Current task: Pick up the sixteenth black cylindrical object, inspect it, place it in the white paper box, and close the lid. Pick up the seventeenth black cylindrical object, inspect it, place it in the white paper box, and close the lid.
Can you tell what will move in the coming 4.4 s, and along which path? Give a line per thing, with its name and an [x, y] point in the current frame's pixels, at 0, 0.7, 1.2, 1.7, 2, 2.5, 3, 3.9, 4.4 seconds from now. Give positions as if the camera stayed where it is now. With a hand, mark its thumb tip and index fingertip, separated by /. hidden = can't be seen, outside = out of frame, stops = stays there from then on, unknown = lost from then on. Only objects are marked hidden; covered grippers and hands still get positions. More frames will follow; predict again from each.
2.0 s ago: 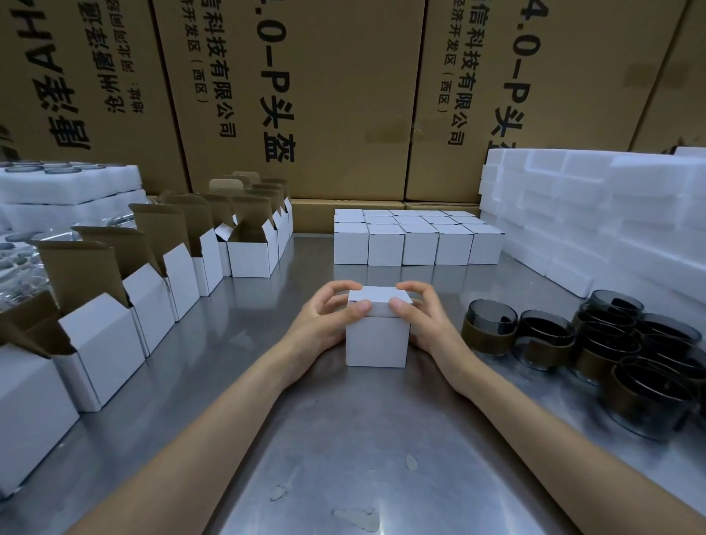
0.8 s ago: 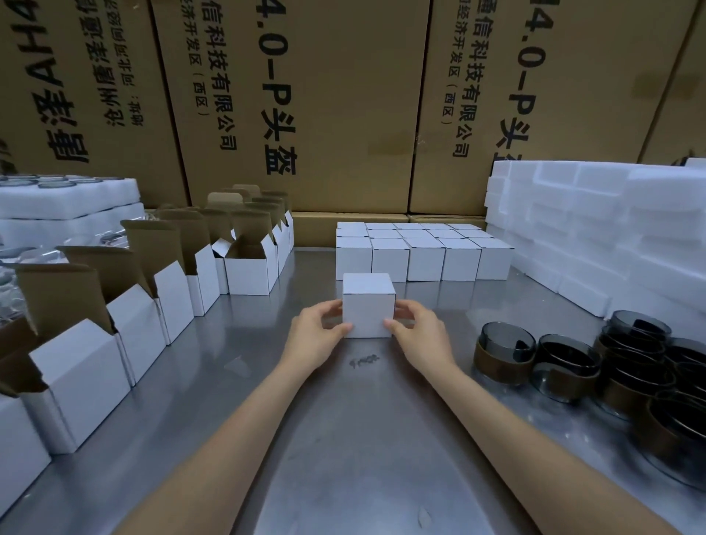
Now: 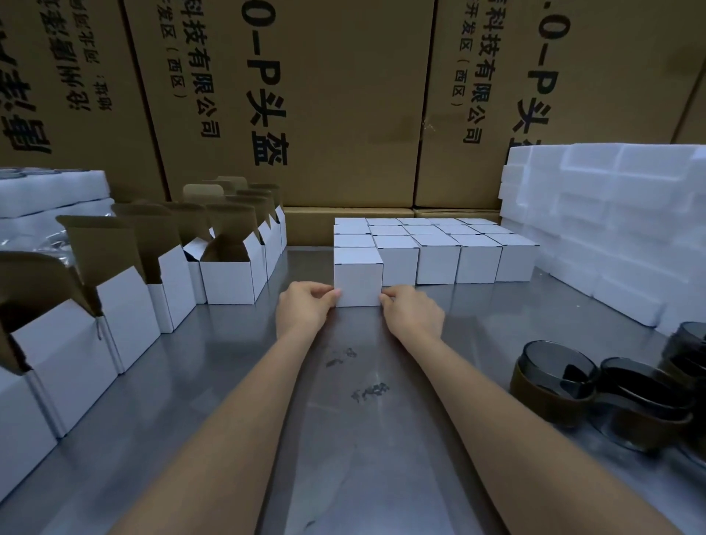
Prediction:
dark glass cup with brown band: [691, 343] [691, 343] [691, 343] [691, 343] [577, 346] [376, 351] [380, 359] [383, 359] [394, 361]
left hand: [338, 287]/[332, 288] [344, 293]/[317, 277] [356, 367]/[364, 367] [350, 384]/[364, 390] [354, 385]/[365, 390] [358, 382]/[342, 342] [397, 416]/[364, 351] [368, 416]/[374, 348] [376, 412]/[390, 338]
right hand: [387, 291]/[384, 300] [391, 303]/[383, 306] [429, 373]/[428, 367] [621, 295]/[657, 315] [555, 287]/[584, 304] [389, 346]/[372, 327] [382, 382]/[409, 320] [371, 411]/[404, 343] [360, 424]/[410, 339]

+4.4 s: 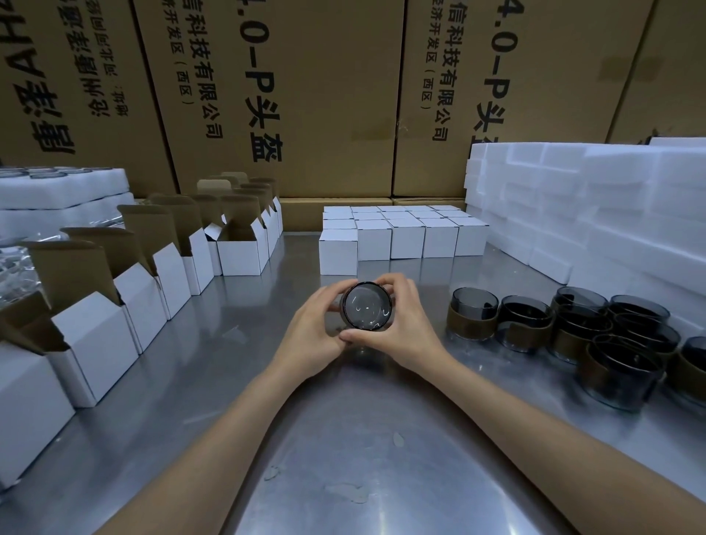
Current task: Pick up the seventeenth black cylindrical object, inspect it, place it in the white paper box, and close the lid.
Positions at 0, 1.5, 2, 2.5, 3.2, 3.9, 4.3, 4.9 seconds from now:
left hand: [351, 333]/[360, 284] [369, 329]/[358, 283] [369, 322]/[353, 271] [367, 324]/[352, 266] [362, 322]/[349, 267] [361, 320]/[349, 281] [361, 323]/[349, 279] [346, 339]/[348, 295]
right hand: [340, 335]/[373, 284] [358, 335]/[368, 291] [367, 322]/[380, 275] [359, 324]/[373, 281] [361, 318]/[368, 268] [354, 319]/[365, 264] [349, 323]/[366, 260] [352, 330]/[370, 284]

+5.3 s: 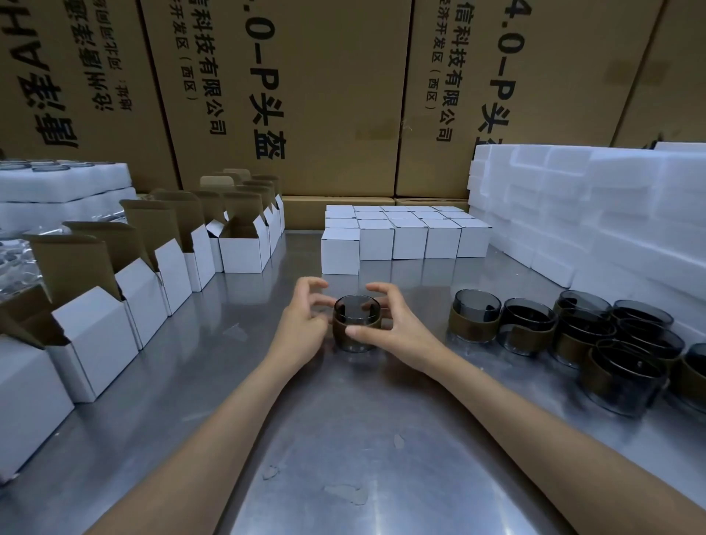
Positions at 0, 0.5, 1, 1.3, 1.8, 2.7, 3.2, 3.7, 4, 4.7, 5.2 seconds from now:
dark glass cup with brown band: [356, 323] [351, 336] [351, 336] [351, 336] [351, 336] [351, 336] [351, 336] [351, 336] [351, 336] [351, 336] [345, 351]
white paper box: [244, 247] [244, 247] [244, 241] [263, 244] [328, 291] [347, 295] [347, 301] [346, 304] stops
left hand: [315, 319]/[326, 286] [287, 289]/[286, 270] [275, 263]/[263, 241] [288, 254]/[278, 240] [360, 269]/[361, 272] [335, 263]/[324, 258] [316, 269]/[346, 270] [315, 284]/[330, 265] [312, 286]/[328, 259] [317, 285]/[331, 267] [330, 277]/[309, 251]
right hand: [344, 327]/[362, 285] [381, 278]/[365, 292] [379, 281]/[363, 296] [377, 282]/[362, 297] [387, 279]/[375, 288] [372, 265]/[365, 266] [381, 268]/[362, 282] [388, 294]/[368, 266] [384, 292]/[357, 264] [351, 256]/[345, 253] [331, 345]/[336, 341]

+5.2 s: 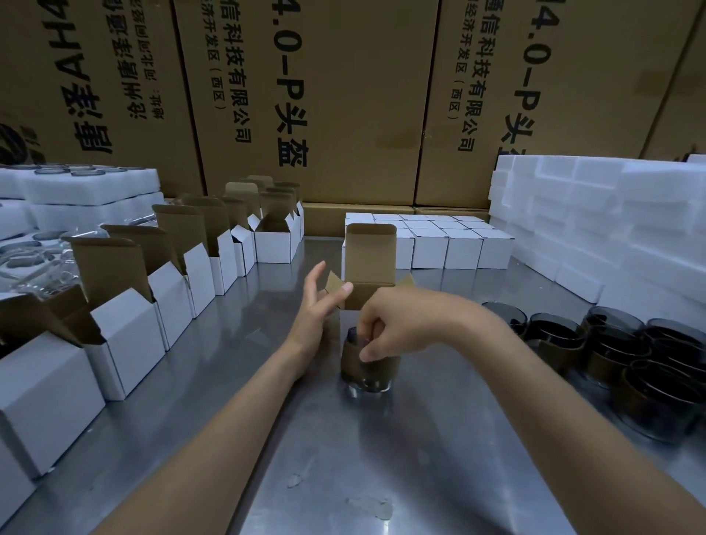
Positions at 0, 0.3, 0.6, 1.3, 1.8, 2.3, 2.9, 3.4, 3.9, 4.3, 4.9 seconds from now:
dark glass cup with brown band: [368, 361] [378, 253] [363, 294] [371, 303] hidden hidden hidden hidden hidden hidden hidden
white paper box: [364, 310] [369, 324] [367, 326] [369, 325] [370, 325] [370, 325] [368, 326] [368, 317] [407, 286] [405, 265] [401, 261]
left hand: [354, 285]/[332, 259] [336, 283]/[340, 269] [364, 318]/[360, 282] [348, 292]/[349, 275] [351, 298]/[355, 288] [358, 308]/[361, 284] [354, 312]/[359, 286] [357, 290]/[353, 279] [347, 292]/[336, 269] [336, 272]/[330, 259] [345, 264]/[342, 262]
right hand: [355, 354]/[360, 350] [382, 247]/[385, 249] [366, 294]/[360, 292] [390, 291]/[388, 278] [387, 298]/[387, 288] [380, 304]/[384, 284] [392, 289]/[381, 288] [387, 292]/[387, 281] [403, 283]/[429, 259] [419, 268]/[425, 262] [421, 269]/[422, 268]

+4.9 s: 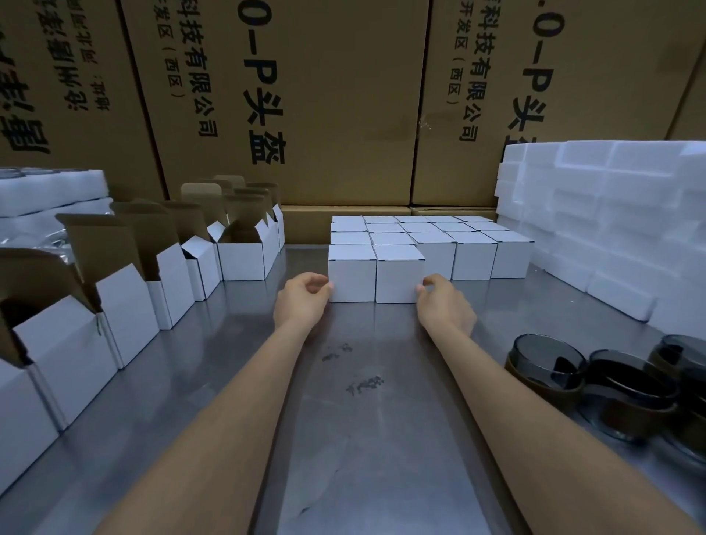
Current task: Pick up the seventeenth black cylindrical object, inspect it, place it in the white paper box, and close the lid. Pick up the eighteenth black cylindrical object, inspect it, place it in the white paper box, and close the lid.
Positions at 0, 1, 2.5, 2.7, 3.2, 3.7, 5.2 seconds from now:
dark glass cup with brown band: [544, 374] [544, 374] [360, 353] [361, 354] [394, 350] [385, 350] [371, 333]
left hand: [330, 280]/[327, 278] [322, 348]/[336, 343] [361, 404]/[347, 328] [364, 405]/[350, 329] [394, 391]/[371, 327] [386, 397]/[365, 327] [376, 376]/[344, 308]
right hand: [425, 283]/[426, 282] [473, 372]/[478, 330] [346, 404]/[359, 329] [340, 401]/[362, 333] [419, 316]/[387, 350] [399, 318]/[388, 338] [383, 334]/[361, 350]

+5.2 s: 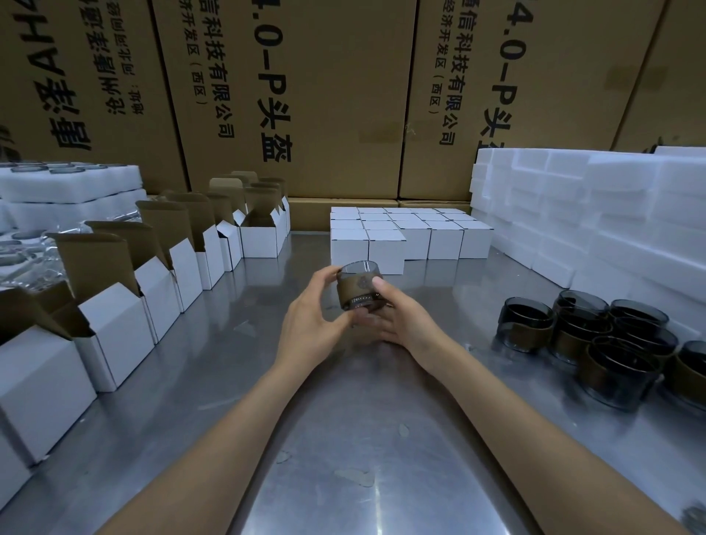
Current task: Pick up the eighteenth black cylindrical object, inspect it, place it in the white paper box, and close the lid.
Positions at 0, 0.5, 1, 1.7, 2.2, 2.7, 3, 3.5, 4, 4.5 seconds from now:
dark glass cup with brown band: [361, 286] [363, 292] [369, 286] [361, 290] [361, 304] [353, 311] [350, 310] [347, 305] [349, 307] [347, 318]
white paper box: [261, 234] [261, 234] [261, 234] [261, 234] [261, 234] [261, 234] [261, 234] [263, 228] [281, 233] [318, 271]
left hand: [363, 309]/[342, 266] [364, 310]/[350, 264] [371, 314]/[343, 257] [362, 313]/[347, 274] [367, 308]/[352, 276] [338, 316]/[343, 288] [300, 285]/[312, 274] [296, 245]/[287, 231] [313, 235]/[304, 235] [354, 254]/[346, 281]
right hand: [367, 282]/[353, 294] [352, 295]/[373, 280] [357, 296]/[381, 285] [352, 306]/[374, 275] [347, 323]/[369, 275] [339, 329]/[374, 299] [337, 323]/[359, 305] [343, 302]/[354, 307] [350, 298]/[362, 312] [356, 294]/[364, 310]

